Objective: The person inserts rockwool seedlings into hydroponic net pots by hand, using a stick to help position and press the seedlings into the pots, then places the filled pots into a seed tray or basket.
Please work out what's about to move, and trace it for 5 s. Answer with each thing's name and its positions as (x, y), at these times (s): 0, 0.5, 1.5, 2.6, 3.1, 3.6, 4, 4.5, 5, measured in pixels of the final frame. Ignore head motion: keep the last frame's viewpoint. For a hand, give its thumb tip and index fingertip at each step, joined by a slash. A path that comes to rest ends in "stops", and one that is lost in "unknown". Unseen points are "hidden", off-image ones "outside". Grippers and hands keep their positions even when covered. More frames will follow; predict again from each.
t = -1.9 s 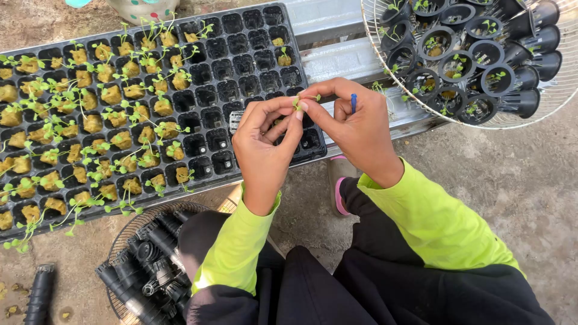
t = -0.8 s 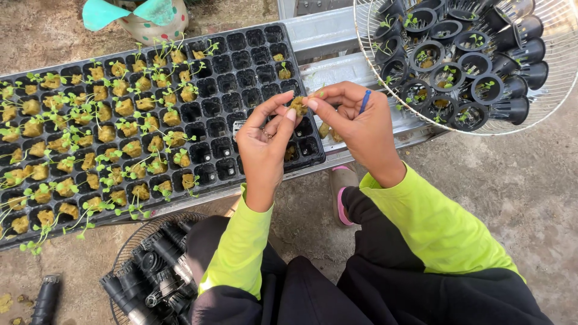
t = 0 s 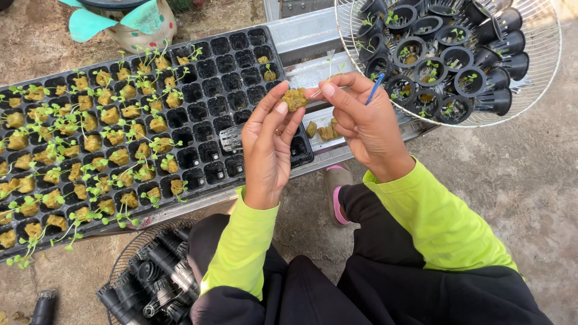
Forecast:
yellow-brown rockwool cube: (294, 99) (388, 82) (300, 167) (303, 122) (286, 122) (302, 142) (313, 150) stops
small green seedling: (331, 70) (448, 66) (399, 138) (341, 104) (355, 99) (328, 132) (314, 140) (310, 135) (298, 136)
thin blue stick: (375, 89) (474, 98) (451, 177) (374, 133) (388, 124) (374, 160) (385, 164) (387, 167) (381, 173)
left hand: (280, 107)/(284, 85) (372, 91)/(379, 68) (281, 180)/(273, 150) (292, 135)/(289, 111) (272, 132)/(272, 106) (295, 155)/(283, 123) (308, 168)/(299, 147) (306, 168)/(294, 149) (305, 162)/(285, 137)
right hand: (333, 88)/(328, 88) (442, 79)/(439, 77) (385, 148)/(391, 148) (326, 126)/(327, 120) (342, 121)/(346, 116) (319, 160)/(321, 148) (325, 158)/(327, 147) (324, 161)/(331, 151) (325, 159)/(319, 147)

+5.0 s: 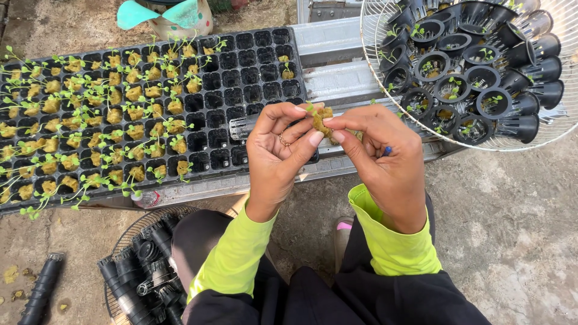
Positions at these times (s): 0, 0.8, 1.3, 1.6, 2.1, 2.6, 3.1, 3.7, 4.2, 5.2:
yellow-brown rockwool cube: (323, 124) (325, 125) (321, 121) (325, 121) (324, 119) (323, 118) (321, 121) (314, 119) (308, 117) (308, 107)
small green seedling: (312, 110) (312, 111) (308, 108) (316, 108) (314, 107) (315, 113) (310, 115) (301, 109) (301, 106) (310, 98)
thin blue stick: (387, 151) (388, 142) (389, 137) (389, 131) (382, 122) (383, 116) (382, 123) (375, 122) (359, 115) (354, 111)
left hand: (316, 138)/(300, 112) (317, 132)/(298, 93) (315, 127)/(297, 90) (318, 129)/(311, 97) (316, 128)/(317, 104) (314, 122)/(318, 105) (313, 125)/(312, 112) (304, 118)/(304, 108) (304, 115)/(302, 106) (306, 115)/(302, 96)
right hand: (336, 135)/(331, 120) (331, 137)/(337, 123) (333, 131)/(336, 111) (331, 132)/(334, 112) (334, 124)/(334, 110) (335, 121)/(333, 109) (331, 125)/(327, 112) (329, 121)/(324, 112) (312, 128)/(318, 117) (318, 112)/(323, 110)

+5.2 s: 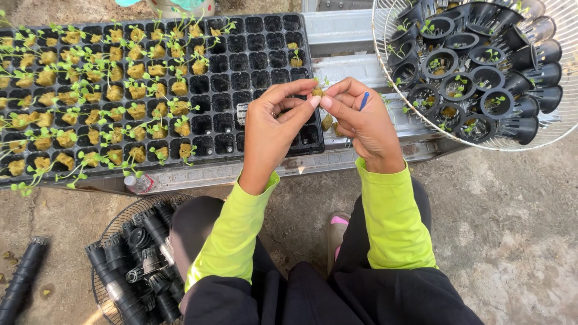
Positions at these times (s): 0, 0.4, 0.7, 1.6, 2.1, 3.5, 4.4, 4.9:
yellow-brown rockwool cube: (318, 94) (317, 95) (366, 81) (336, 97) (342, 112) hidden (331, 119) (333, 120)
small green seedling: (321, 85) (318, 81) (371, 62) (335, 86) (327, 108) (327, 113) hidden hidden
thin blue stick: (364, 101) (362, 103) (406, 97) (382, 113) (378, 142) hidden (354, 149) (356, 149)
black slotted net pot: (246, 114) (246, 114) (246, 114) (309, 92) (318, 97) (326, 116) (323, 108) (325, 109)
left hand: (315, 101)/(313, 82) (306, 100)/(304, 86) (248, 122)/(255, 81) (287, 87)/(287, 61) (310, 117)/(296, 81) (321, 138)/(309, 107) (311, 132)/(306, 101) (311, 136)/(313, 105)
right hand: (328, 100)/(332, 98) (323, 98)/(331, 95) (373, 85)/(382, 85) (337, 107)/(345, 100) (339, 120)/(353, 109) (342, 126)/(344, 115) (335, 127)/(332, 112) (331, 128)/(334, 116)

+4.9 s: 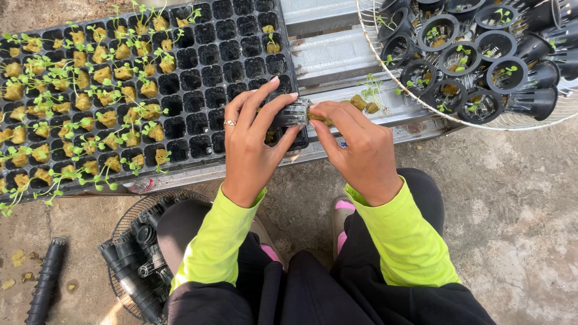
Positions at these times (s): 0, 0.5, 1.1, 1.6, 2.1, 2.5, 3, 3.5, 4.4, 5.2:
yellow-brown rockwool cube: (315, 114) (310, 112) (308, 115) (305, 116) (308, 120) (311, 121) (311, 120) (306, 119) (433, 102) hidden
thin blue stick: (344, 144) (348, 139) (347, 135) (347, 134) (346, 134) (348, 135) (353, 130) (352, 132) (461, 167) (467, 171)
black slotted net pot: (287, 114) (285, 117) (282, 120) (279, 122) (283, 126) (284, 127) (286, 124) (281, 125) (399, 108) hidden
left hand: (296, 130)/(291, 98) (300, 134)/(287, 98) (300, 136)/(287, 99) (298, 138)/(283, 101) (300, 143)/(289, 106) (300, 144)/(291, 108) (300, 140)/(291, 105) (299, 142)/(287, 106) (414, 125)/(406, 89) unknown
right hand: (315, 122)/(316, 109) (313, 119)/(312, 105) (310, 123)/(309, 108) (310, 127)/(304, 106) (311, 126)/(309, 111) (311, 128)/(309, 115) (313, 128)/(313, 115) (312, 132)/(307, 109) (452, 123)/(446, 109) (458, 130)/(444, 119)

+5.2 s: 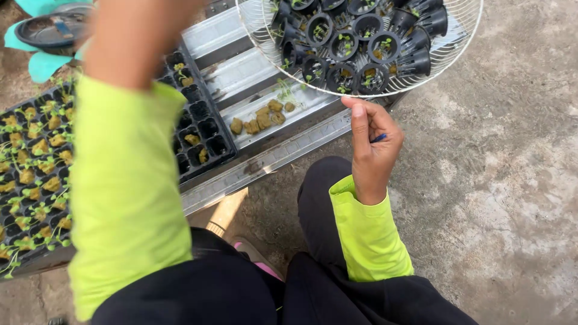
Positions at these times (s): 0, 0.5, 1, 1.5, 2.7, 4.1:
yellow-brown rockwool cube: hidden hidden (299, 6) (268, 142) (272, 151) (265, 148)
thin blue stick: (378, 138) (374, 143) (376, 147) (316, 162) (310, 168) (304, 162)
black slotted net pot: hidden hidden (262, 10) (249, 146) (254, 153) (245, 151)
right hand: (358, 106)/(347, 101) (349, 112)/(338, 107) (348, 114)/(369, 79) (277, 158)/(275, 127) (278, 157)/(275, 146) (272, 153)/(265, 142)

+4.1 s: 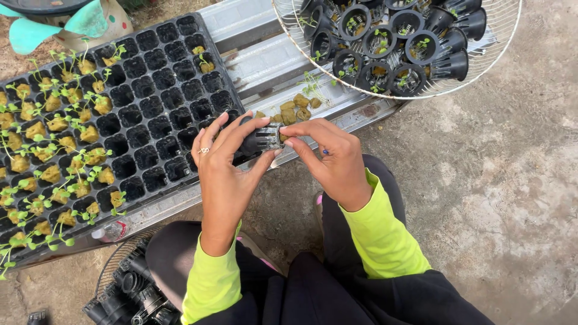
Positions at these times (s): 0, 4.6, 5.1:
black slotted net pot: hidden (172, 245) (156, 251)
left hand: (278, 154)/(263, 122) (185, 245)/(158, 250) (165, 241)/(143, 251)

